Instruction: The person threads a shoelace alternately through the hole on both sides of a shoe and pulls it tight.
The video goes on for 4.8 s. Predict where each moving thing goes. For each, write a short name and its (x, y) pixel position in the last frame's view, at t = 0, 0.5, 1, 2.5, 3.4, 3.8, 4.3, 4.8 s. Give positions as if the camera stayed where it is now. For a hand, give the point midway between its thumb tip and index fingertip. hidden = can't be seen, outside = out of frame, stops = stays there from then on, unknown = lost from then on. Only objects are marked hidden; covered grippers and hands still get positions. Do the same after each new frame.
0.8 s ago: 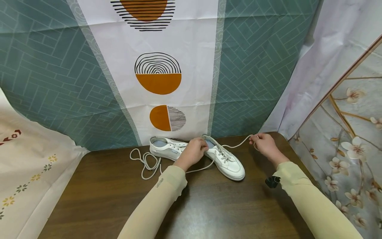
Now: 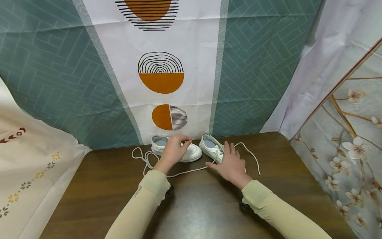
white sneaker: (216, 151) (217, 152) (220, 153) (229, 155) (255, 147) stops
white shoelace: (220, 151) (220, 151) (224, 152) (235, 154) (262, 147) (265, 146) stops
left hand: (190, 141) (188, 143) (187, 144) (188, 147) (186, 148) (185, 147) (171, 140) (162, 149)
right hand: (217, 152) (216, 155) (223, 159) (235, 163) (263, 157) (266, 155) (247, 138) (200, 150)

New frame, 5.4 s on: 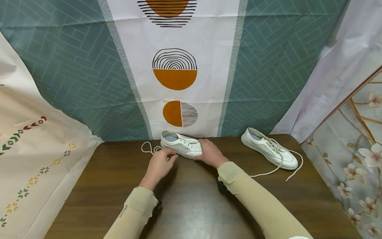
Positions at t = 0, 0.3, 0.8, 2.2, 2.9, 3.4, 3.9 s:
white sneaker: (184, 146) (189, 148) (208, 152) (213, 152) stops
white shoelace: (150, 149) (150, 149) (150, 149) (158, 149) (201, 155) (187, 141) (198, 157)
left hand: (175, 156) (175, 155) (176, 155) (169, 157) (196, 150) (154, 132) (159, 138)
right hand: (194, 150) (199, 152) (217, 161) (223, 156) (197, 158) (216, 158) (218, 157)

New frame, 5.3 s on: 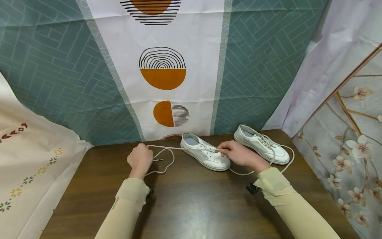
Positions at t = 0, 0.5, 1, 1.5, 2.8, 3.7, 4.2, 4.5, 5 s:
white shoelace: (168, 153) (159, 163) (158, 164) (159, 163) (159, 163) (164, 166) stops
left hand: (148, 150) (204, 149) (201, 157) (205, 161) (211, 152) (208, 149) (207, 155) (208, 156) (207, 152)
right hand: (216, 152) (204, 149) (214, 157) (213, 157) (214, 145) (214, 150) (215, 150) (215, 150) (214, 147)

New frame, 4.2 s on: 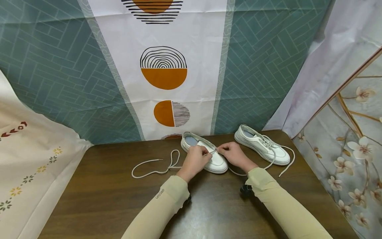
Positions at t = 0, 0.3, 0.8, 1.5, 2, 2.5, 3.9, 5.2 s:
white shoelace: (165, 166) (165, 166) (166, 167) (191, 165) (206, 158) (203, 158) (223, 145) (221, 151)
left hand: (207, 156) (208, 156) (208, 152) (188, 145) stops
right hand: (215, 150) (215, 150) (214, 147) (220, 150) (234, 129) (230, 136) (272, 112) (237, 125)

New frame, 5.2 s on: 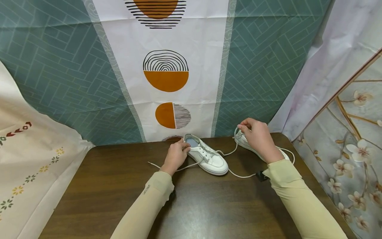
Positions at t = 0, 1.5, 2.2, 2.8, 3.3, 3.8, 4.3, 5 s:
white shoelace: (221, 153) (218, 151) (208, 150) (205, 150) (204, 154) (207, 155) stops
left hand: (188, 147) (208, 139) (204, 137) (195, 141) (198, 153) (202, 158) stops
right hand: (237, 127) (219, 135) (209, 140) (208, 141) (207, 152) (206, 148) (206, 152) (208, 155)

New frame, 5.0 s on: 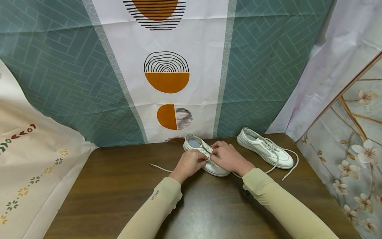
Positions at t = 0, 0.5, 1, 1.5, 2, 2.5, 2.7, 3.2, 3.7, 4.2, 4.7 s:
white shoelace: (209, 158) (211, 160) (211, 159) (209, 158) (213, 152) (215, 155) (215, 154) (213, 152) (213, 154) (212, 152) (212, 150)
left hand: (205, 161) (205, 161) (205, 161) (201, 150) (197, 154) stops
right hand: (210, 156) (211, 157) (207, 156) (208, 157) (221, 133) (221, 140) (226, 145) (236, 124) (227, 130) (225, 138) (230, 123)

